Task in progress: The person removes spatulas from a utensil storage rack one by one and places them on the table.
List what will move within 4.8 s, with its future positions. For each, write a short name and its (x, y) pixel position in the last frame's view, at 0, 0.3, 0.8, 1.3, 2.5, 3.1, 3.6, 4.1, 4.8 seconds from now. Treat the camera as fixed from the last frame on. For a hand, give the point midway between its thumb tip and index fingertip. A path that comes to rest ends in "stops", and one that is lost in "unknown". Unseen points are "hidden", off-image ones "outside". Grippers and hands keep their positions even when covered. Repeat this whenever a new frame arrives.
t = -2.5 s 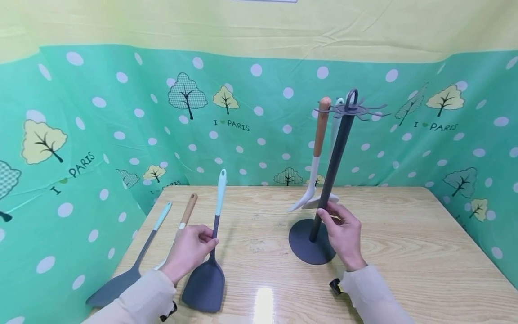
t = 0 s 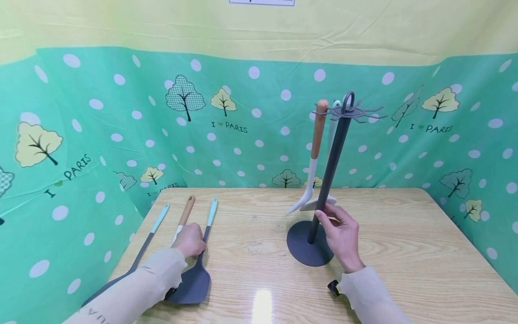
left hand: (197, 250) (197, 251) (197, 250) (202, 243) (236, 230) (261, 214) (288, 201) (302, 189) (312, 175)

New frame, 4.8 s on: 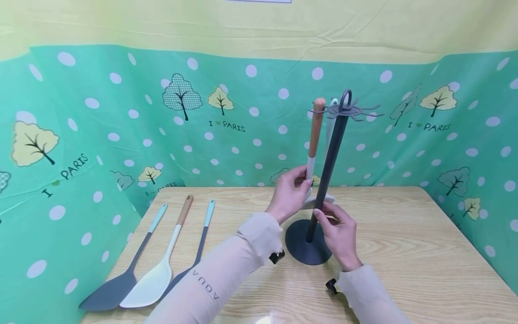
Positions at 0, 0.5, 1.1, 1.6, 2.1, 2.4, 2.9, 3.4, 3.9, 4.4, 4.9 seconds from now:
white spatula with wooden handle: (311, 162) (307, 164) (307, 171) (309, 177) (311, 183) (311, 184) (308, 183) (303, 185) (292, 195) (276, 206) (262, 218)
left hand: (310, 174) (306, 176) (307, 182) (309, 189) (311, 194) (311, 195) (309, 192) (303, 194) (293, 203) (276, 211) (261, 220)

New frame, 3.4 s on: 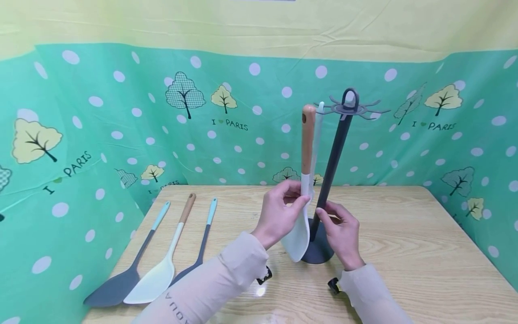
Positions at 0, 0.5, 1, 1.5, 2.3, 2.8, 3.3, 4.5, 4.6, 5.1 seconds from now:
white spatula with wooden handle: (306, 184) (295, 194) (279, 205) (265, 217) (248, 231) (241, 239) (238, 243) stops
left hand: (307, 193) (296, 202) (280, 210) (264, 219) (246, 230) (238, 234) stops

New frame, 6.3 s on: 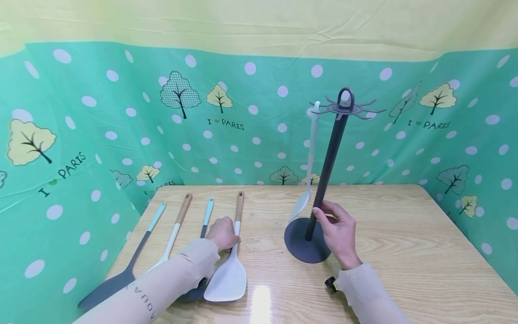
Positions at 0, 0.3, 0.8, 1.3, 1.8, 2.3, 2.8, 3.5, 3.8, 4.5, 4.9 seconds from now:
light grey spatula with mint handle: (310, 164) (310, 164) (310, 164) (310, 164) (310, 164) (310, 166) (310, 169) (307, 176) (308, 179) (309, 181) (301, 183)
left hand: (232, 239) (233, 234) (258, 218) (280, 201) (303, 179) (310, 175) (311, 178) (307, 184) (308, 188) (309, 190) (302, 192)

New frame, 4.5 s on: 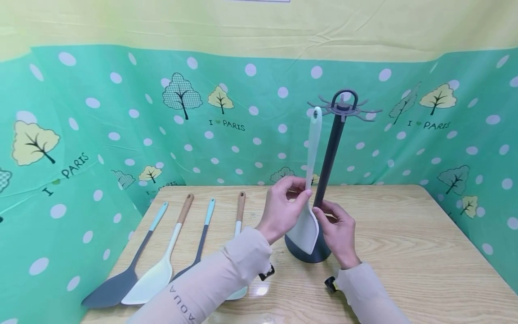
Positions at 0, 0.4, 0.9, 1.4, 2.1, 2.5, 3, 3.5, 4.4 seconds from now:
light grey spatula with mint handle: (309, 181) (301, 183) (291, 190) (287, 196) (284, 208) (281, 216) (279, 226) (279, 235) (274, 239)
left hand: (309, 189) (302, 192) (291, 198) (287, 204) (284, 213) (281, 219) (279, 225) (278, 232) (271, 234)

